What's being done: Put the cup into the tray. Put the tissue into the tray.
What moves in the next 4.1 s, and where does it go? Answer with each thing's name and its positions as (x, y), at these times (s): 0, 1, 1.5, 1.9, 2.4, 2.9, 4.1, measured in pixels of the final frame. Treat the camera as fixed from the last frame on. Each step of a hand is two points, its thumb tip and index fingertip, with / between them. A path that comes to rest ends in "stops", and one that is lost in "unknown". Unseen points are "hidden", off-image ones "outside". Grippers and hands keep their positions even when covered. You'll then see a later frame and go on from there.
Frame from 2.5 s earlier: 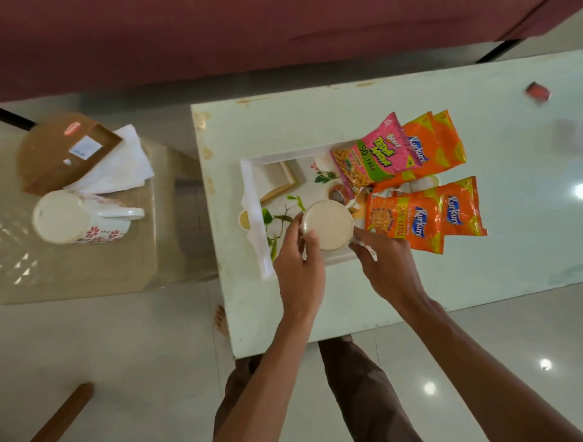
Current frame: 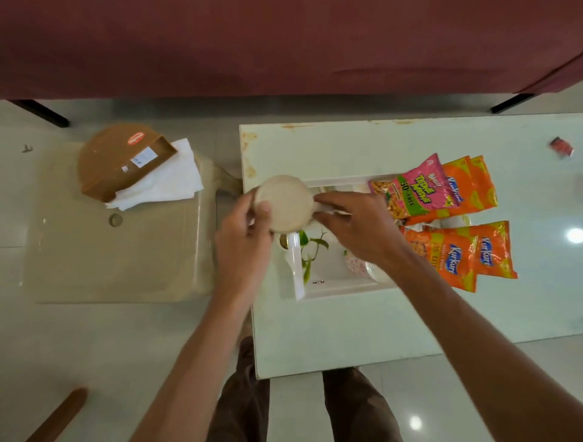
white mug with red flowers: (284, 204) (358, 210) (363, 209) stops
brown tissue holder: (123, 159) (123, 159) (123, 159) (123, 159) (123, 159) (115, 151) (305, 234)
left hand: (266, 197)/(270, 186) (354, 212)/(341, 216) (359, 208)/(344, 217) (265, 233)/(267, 235) (67, 194)/(69, 187) (75, 158)/(69, 147) (268, 218)/(295, 213)
right hand: (317, 213)/(312, 202) (383, 196)/(369, 191) (377, 198)/(366, 186) (383, 176)/(362, 173) (194, 147)/(189, 140) (125, 139)/(141, 134) (305, 271)/(314, 214)

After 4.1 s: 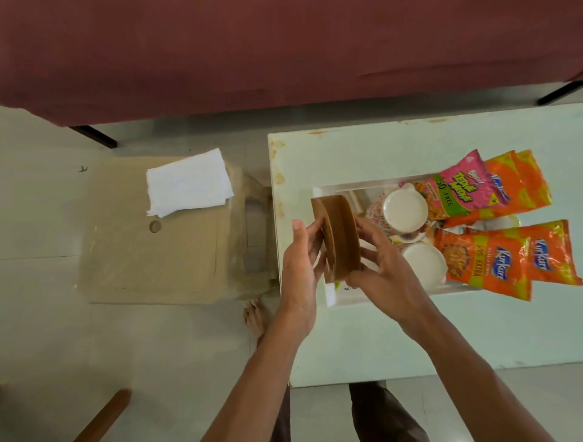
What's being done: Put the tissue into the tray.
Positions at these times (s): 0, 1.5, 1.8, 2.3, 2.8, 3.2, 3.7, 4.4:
brown tissue holder: (337, 237) (352, 247) stops
white tissue: (189, 183) (189, 183) (190, 181) (210, 191) (270, 223) (332, 235) (365, 250) (356, 246)
left hand: (300, 221)/(327, 216) (134, 206)/(135, 199) (152, 188)/(150, 191) (183, 202)/(174, 207) (259, 210)/(253, 204) (306, 227)/(312, 185) (355, 227)/(370, 224) (347, 225)/(365, 215)
right hand: (339, 274)/(346, 216) (222, 190)/(242, 175) (209, 182)/(233, 175) (230, 192)/(240, 183) (268, 264)/(279, 225) (345, 262)/(348, 231) (365, 264)/(379, 245) (358, 279)/(368, 260)

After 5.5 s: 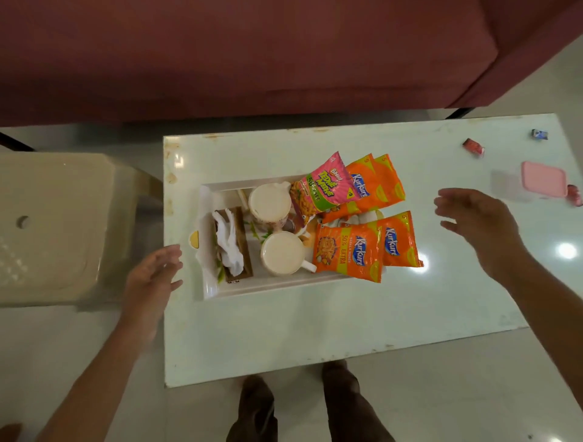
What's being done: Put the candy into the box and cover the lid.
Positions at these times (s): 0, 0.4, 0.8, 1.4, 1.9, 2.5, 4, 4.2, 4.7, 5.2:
white mug with red flowers: (283, 252) (283, 252) (283, 252) (279, 258) (284, 261) (338, 260) (405, 254) (406, 253) (419, 248) (419, 248)
white mug with red flowers: (270, 204) (270, 204) (270, 204) (266, 207) (271, 207) (326, 201) (397, 202) stops
brown tissue holder: (236, 244) (236, 244) (236, 244) (234, 242) (236, 246) (287, 239) (366, 235) (369, 234) stops
white tissue: (229, 242) (229, 242) (229, 242) (225, 241) (228, 244) (279, 239) (356, 236) (358, 236) (375, 232) (375, 232)
white serving tray: (287, 232) (287, 232) (289, 234) (287, 239) (295, 238) (344, 236) (410, 231) stops
left hand: (177, 260)/(181, 248) (180, 237)/(175, 231) (191, 227)/(192, 224) (199, 238)/(192, 228) (200, 242)/(194, 230) (245, 231)/(238, 220) (327, 230)/(320, 220) (328, 227)/(322, 217) (391, 232)/(392, 219) (566, 215)/(550, 211)
right hand: (440, 204)/(437, 195) (407, 209)/(400, 207) (387, 209)/(377, 209) (381, 213)/(372, 209) (385, 216)/(377, 214) (445, 215)/(432, 212) (498, 211)/(484, 215) (502, 213)/(488, 214) (582, 213)/(576, 205) (539, 206)/(548, 156)

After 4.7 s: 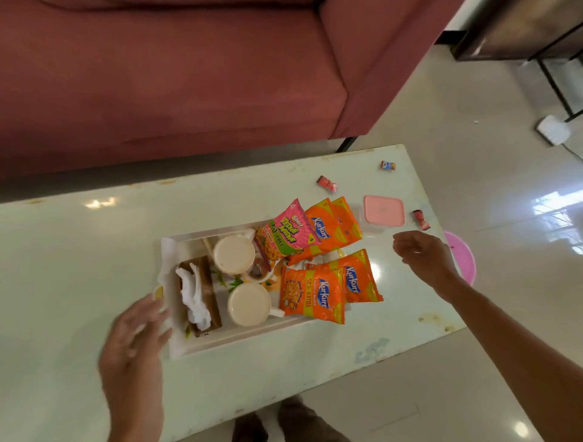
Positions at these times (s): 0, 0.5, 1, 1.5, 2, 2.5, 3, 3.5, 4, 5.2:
clear plastic box: (381, 215) (381, 215) (382, 213) (413, 251) (392, 262) (388, 268) (386, 271) (388, 267) (389, 269) (399, 251)
pink lid: (383, 211) (383, 211) (386, 209) (426, 246) (421, 253) (470, 233) (419, 258) (409, 253) stops
red wrapped candy: (420, 219) (420, 219) (420, 219) (420, 219) (420, 219) (420, 219) (420, 219) (420, 219) (430, 211) (392, 237)
left hand: (160, 312)/(157, 299) (347, 265)/(350, 256) (376, 249)/(380, 242) (396, 228)/(418, 228) (382, 244)/(387, 244) (377, 257)/(382, 247) (375, 251)/(381, 243) (383, 244)/(379, 241) (378, 248)/(384, 244) (384, 230)/(392, 225)
right hand: (395, 248)/(393, 240) (378, 238)/(380, 191) (392, 231)/(384, 193) (445, 245)/(409, 234) (442, 283)/(426, 258) (496, 237)/(472, 238) (433, 267)/(425, 267) (425, 223)/(433, 218) (432, 217)/(435, 208) (391, 171)/(394, 156)

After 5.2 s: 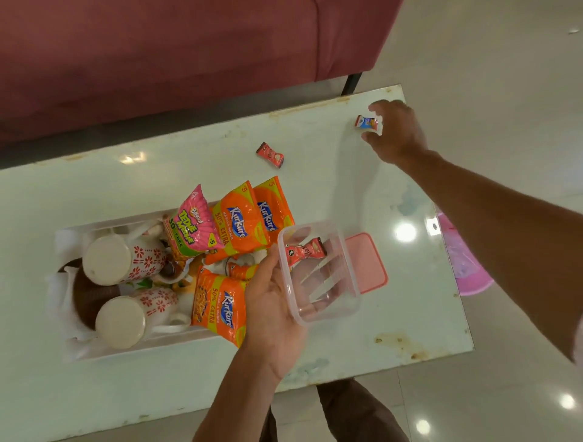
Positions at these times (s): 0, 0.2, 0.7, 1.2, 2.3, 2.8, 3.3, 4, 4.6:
clear plastic box: (318, 272) (308, 270) (293, 269) (302, 294) (211, 283) (235, 290) (253, 320) (278, 332) (289, 321)
pink lid: (365, 262) (365, 262) (365, 262) (365, 262) (365, 262) (365, 262) (365, 262) (361, 245) (292, 321)
red wrapped candy: (305, 252) (294, 253) (276, 258) (287, 283) (182, 268) (212, 272) (235, 305) (261, 320) hidden
blue wrapped candy: (367, 123) (361, 128) (298, 260) (278, 329) (186, 288) (212, 297) (242, 330) (271, 344) hidden
red wrapped candy: (270, 155) (270, 155) (270, 155) (270, 155) (261, 113) (225, 328) (259, 340) (284, 353) hidden
left hand: (282, 246)/(313, 232) (272, 249)/(302, 236) (257, 250)/(290, 243) (264, 273)/(295, 261) (165, 269)/(209, 248) (190, 270)/(226, 252) (216, 296)/(259, 273) (233, 319)/(263, 292) (237, 305)/(268, 291)
right hand: (364, 133)/(373, 108) (361, 132)/(363, 121) (310, 256)/(295, 241) (292, 316)/(282, 307) (255, 119)/(263, 112) (243, 332)/(231, 329) (370, 248)/(377, 237) (358, 251)/(396, 227) (257, 400)/(325, 346)

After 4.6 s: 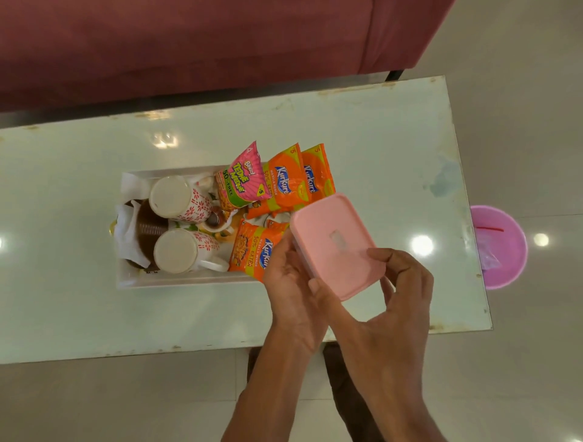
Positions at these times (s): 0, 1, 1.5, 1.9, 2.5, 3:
clear plastic box: (332, 251) (338, 265) (359, 240) (366, 262) (369, 211) (346, 217)
pink lid: (338, 245) (340, 262) (370, 242) (368, 260) (370, 207) (347, 214)
left hand: (288, 232)/(316, 223) (306, 210)/(312, 245) (317, 225)/(334, 219) (359, 203)/(359, 231) (258, 187)/(286, 185) (253, 201)/(280, 198)
right hand: (311, 288)/(373, 252) (385, 205)/(348, 231) (400, 222)/(367, 231) (412, 224)/(372, 265) (387, 188)/(379, 208) (363, 196)/(360, 212)

